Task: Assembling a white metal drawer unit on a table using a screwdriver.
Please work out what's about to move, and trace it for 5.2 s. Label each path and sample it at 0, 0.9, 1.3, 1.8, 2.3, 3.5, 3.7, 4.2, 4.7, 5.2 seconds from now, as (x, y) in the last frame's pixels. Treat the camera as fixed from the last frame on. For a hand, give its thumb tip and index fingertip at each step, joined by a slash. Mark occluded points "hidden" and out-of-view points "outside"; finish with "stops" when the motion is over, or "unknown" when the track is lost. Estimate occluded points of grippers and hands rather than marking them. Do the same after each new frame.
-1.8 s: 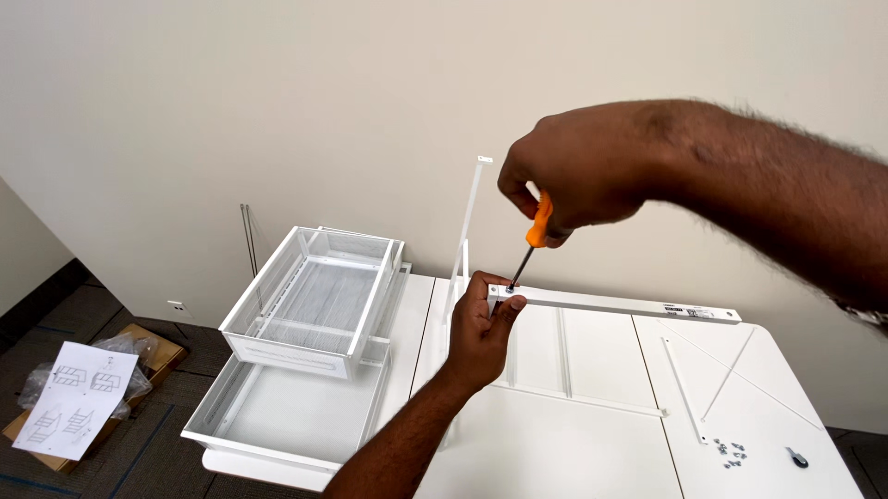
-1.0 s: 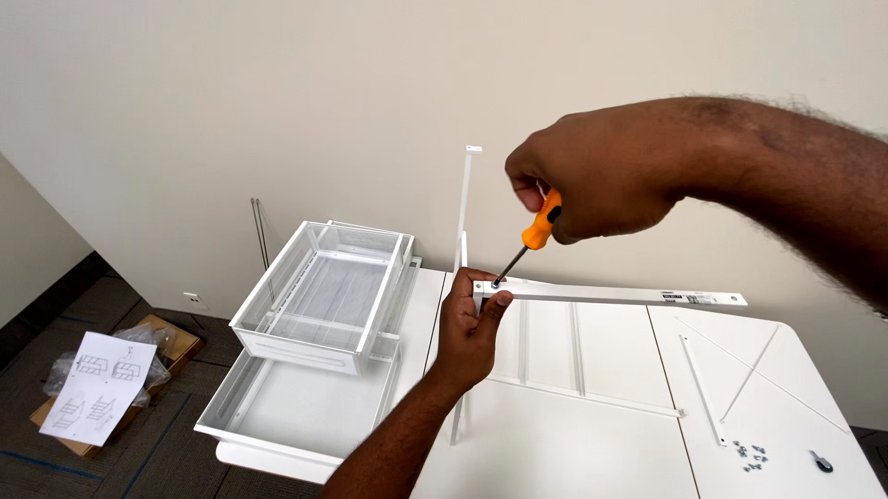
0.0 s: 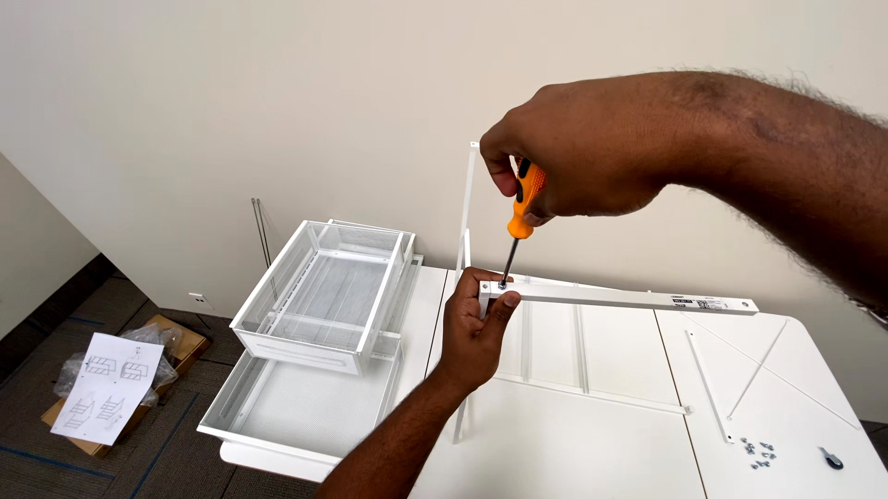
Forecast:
orange-handled screwdriver: (520, 226) (513, 226) (521, 217) (530, 228) (520, 220) (525, 225) (532, 218) (534, 221) (531, 219) (547, 182)
left hand: (513, 293)/(505, 290) (543, 300)/(524, 294) (543, 296)/(526, 299) (548, 296)/(528, 302) (550, 297)/(532, 303) (548, 296)/(528, 302) (550, 295)/(531, 300) stops
right hand: (536, 204)/(532, 196) (521, 214)/(518, 217) (528, 210)/(529, 208) (527, 218)/(560, 200) (526, 201)/(525, 207) (518, 205)/(559, 195) (554, 215)/(559, 191) (534, 220)/(553, 199) (509, 202)/(566, 199) (545, 159)/(580, 159)

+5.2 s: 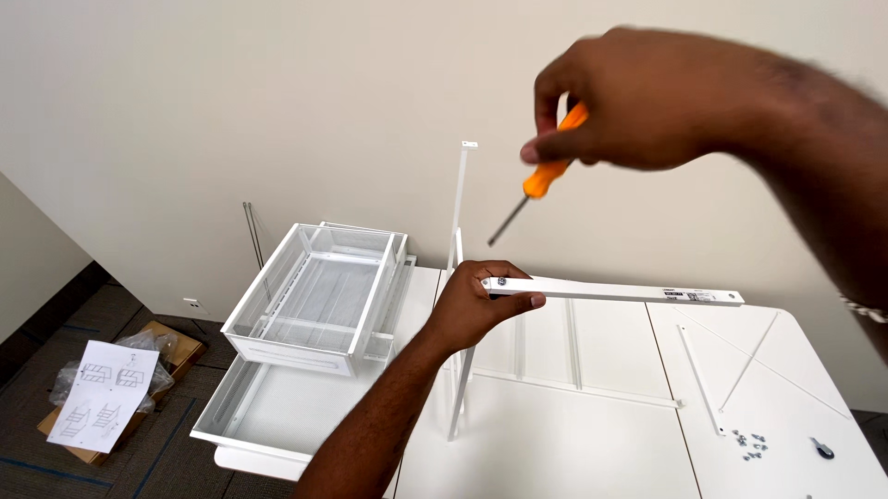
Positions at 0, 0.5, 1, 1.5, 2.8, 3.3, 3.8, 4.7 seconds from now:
orange-handled screwdriver: (538, 183) (863, 67) (742, 265) (695, 327) (719, 404) (712, 392) (731, 349) (627, 240)
white metal bar with label: (613, 291) (592, 293) (561, 296) (462, 312) hidden hidden (253, 402) (420, 376)
white ladder-like side frame: (455, 259) (468, 265) (475, 303) (453, 316) hidden hidden (391, 326) (453, 302)
plain white metal bar: (701, 378) (701, 378) (701, 378) (701, 378) (701, 378) (698, 363) (696, 324) (592, 234)
left hand: (544, 298)/(529, 298) (484, 280)/(487, 290) (438, 268)/(445, 280) (354, 257)/(356, 274) unknown
right hand: (535, 160)/(571, 159) (872, 96)/(830, 87) (736, 283)/(733, 278) (702, 328)/(677, 326) (704, 412)/(716, 421) (698, 402)/(704, 407) (706, 350)/(716, 355) (612, 257)/(597, 255)

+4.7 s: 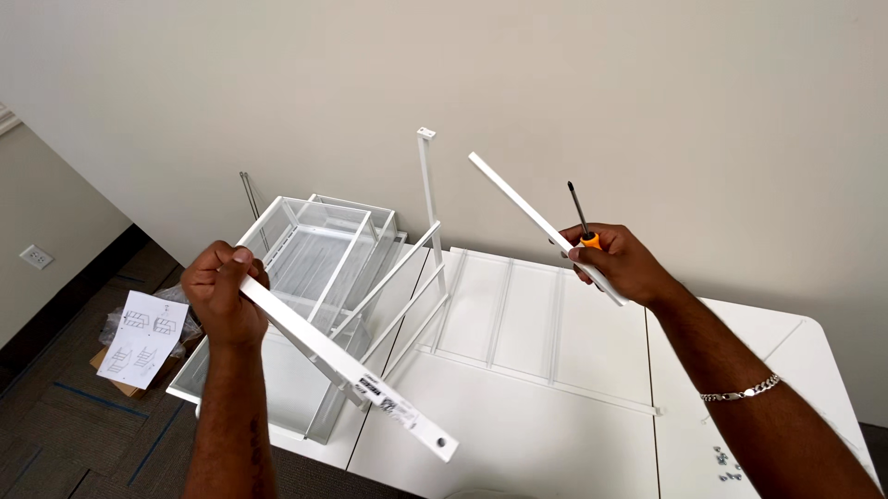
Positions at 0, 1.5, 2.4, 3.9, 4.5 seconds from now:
orange-handled screwdriver: (588, 237) (756, 265) (743, 258) (861, 376) (815, 433)
white metal bar with label: (344, 366) (398, 244) (382, 251) (389, 236) (384, 238)
white ladder-like side frame: (388, 294) (552, 290) (560, 293) (552, 293) (549, 295)
plain white metal bar: (547, 229) (760, 220) (743, 219) (845, 333) (781, 380)
left hand: (242, 253)/(239, 282) (467, 136)/(454, 145) (460, 147)/(450, 163) (706, 226)/(723, 207) (703, 225)/(711, 206)
right hand: (570, 255)/(556, 250) (710, 248)/(718, 231) (700, 244)/(704, 244) (814, 378)/(802, 320) (746, 364)/(773, 380)

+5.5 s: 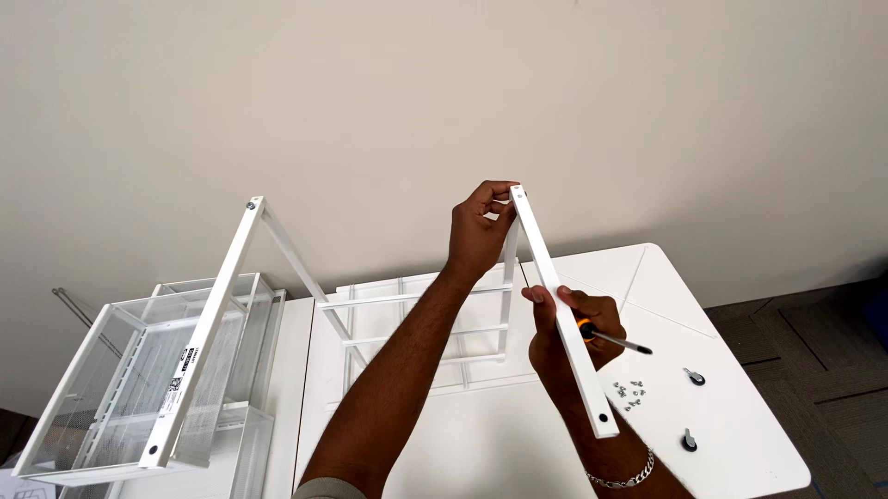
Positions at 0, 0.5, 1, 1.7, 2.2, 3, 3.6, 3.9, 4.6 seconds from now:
orange-handled screwdriver: (594, 331) (582, 322) (636, 348) (655, 376) (640, 379) (659, 326) (601, 197) (551, 175) (530, 176)
white metal bar with label: (208, 319) (208, 315) (213, 314) hidden hidden hidden (221, 290) (208, 316) (201, 318)
white ladder-like side frame: (409, 308) (411, 306) (415, 308) (457, 293) (460, 290) (446, 297) (437, 304) (424, 304) (418, 305)
plain white metal bar: (559, 305) (554, 311) (548, 319) (507, 325) (498, 324) (515, 324) (521, 314) stops
small silver screw: hidden hidden hidden hidden hidden hidden (558, 204) (519, 191) (511, 188)
left hand: (514, 203)/(515, 186) (525, 206)/(526, 181) (520, 206)/(526, 182) (508, 208)/(523, 185) (507, 205)/(518, 186) (519, 201)/(523, 185) (516, 195)/(509, 172) (516, 196)/(506, 173) (504, 198)/(498, 176)
right hand: (534, 292)/(561, 298) (527, 294)/(555, 299) (613, 327)/(610, 338) (644, 382)/(643, 378) (636, 387)/(632, 389) (637, 320)/(640, 318) (564, 208)/(565, 194) (523, 186)/(518, 180) (524, 189)/(512, 189)

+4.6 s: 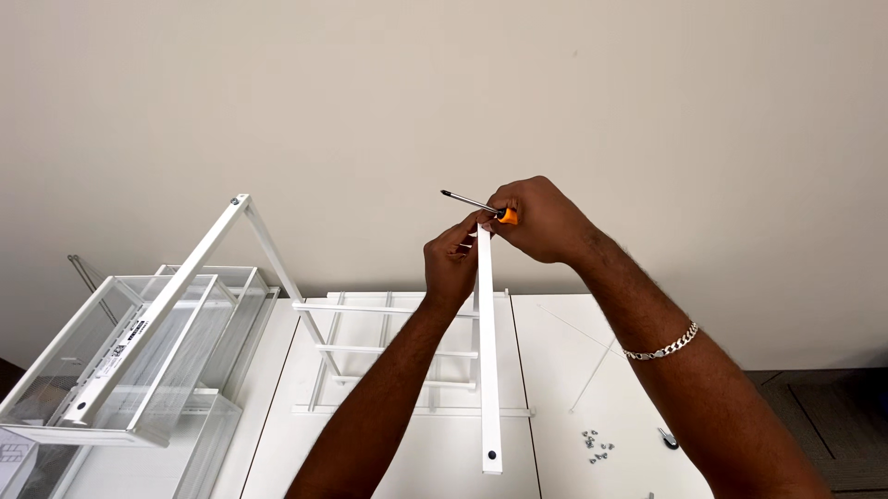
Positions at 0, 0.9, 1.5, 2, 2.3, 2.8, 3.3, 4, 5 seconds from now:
orange-handled screwdriver: (504, 213) (509, 202) (513, 208) (511, 210) (512, 212) (518, 215) (527, 215) (553, 213) (524, 150)
right hand: (496, 224)/(485, 223) (491, 234)/(491, 230) (489, 222)/(484, 222) (490, 231)/(487, 224) (488, 231)/(488, 227) (494, 232)/(492, 226) (497, 225)/(500, 212) (550, 221)/(556, 194) (516, 162)/(556, 81)

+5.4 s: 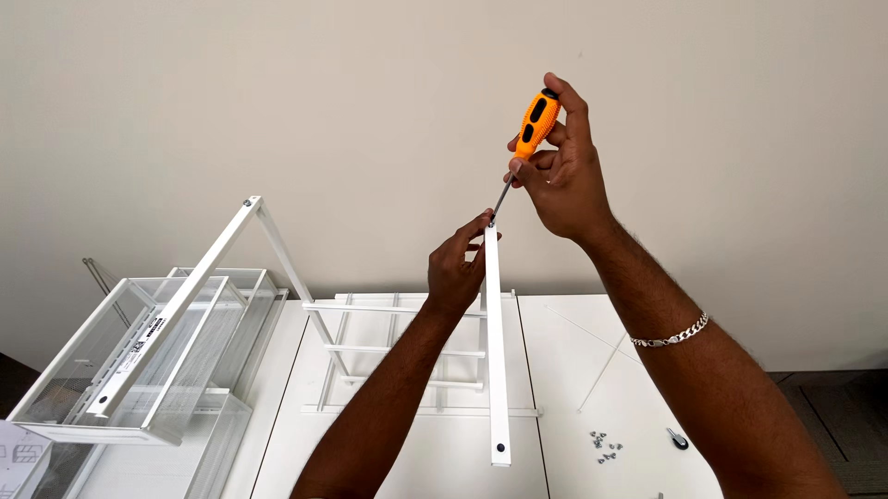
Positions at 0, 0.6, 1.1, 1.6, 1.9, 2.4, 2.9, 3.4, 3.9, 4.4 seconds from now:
orange-handled screwdriver: (524, 150) (498, 159) (497, 160) (497, 163) (502, 164) (505, 163) (495, 163) stops
right hand: (516, 161)/(550, 80) (501, 103)/(492, 90) (506, 99)/(482, 88) (498, 94)/(480, 92) (492, 109)/(495, 96) (499, 102)/(500, 84) (509, 98)/(488, 91) (484, 118)/(485, 98) (489, 110)/(489, 89) (498, 116)/(493, 91)

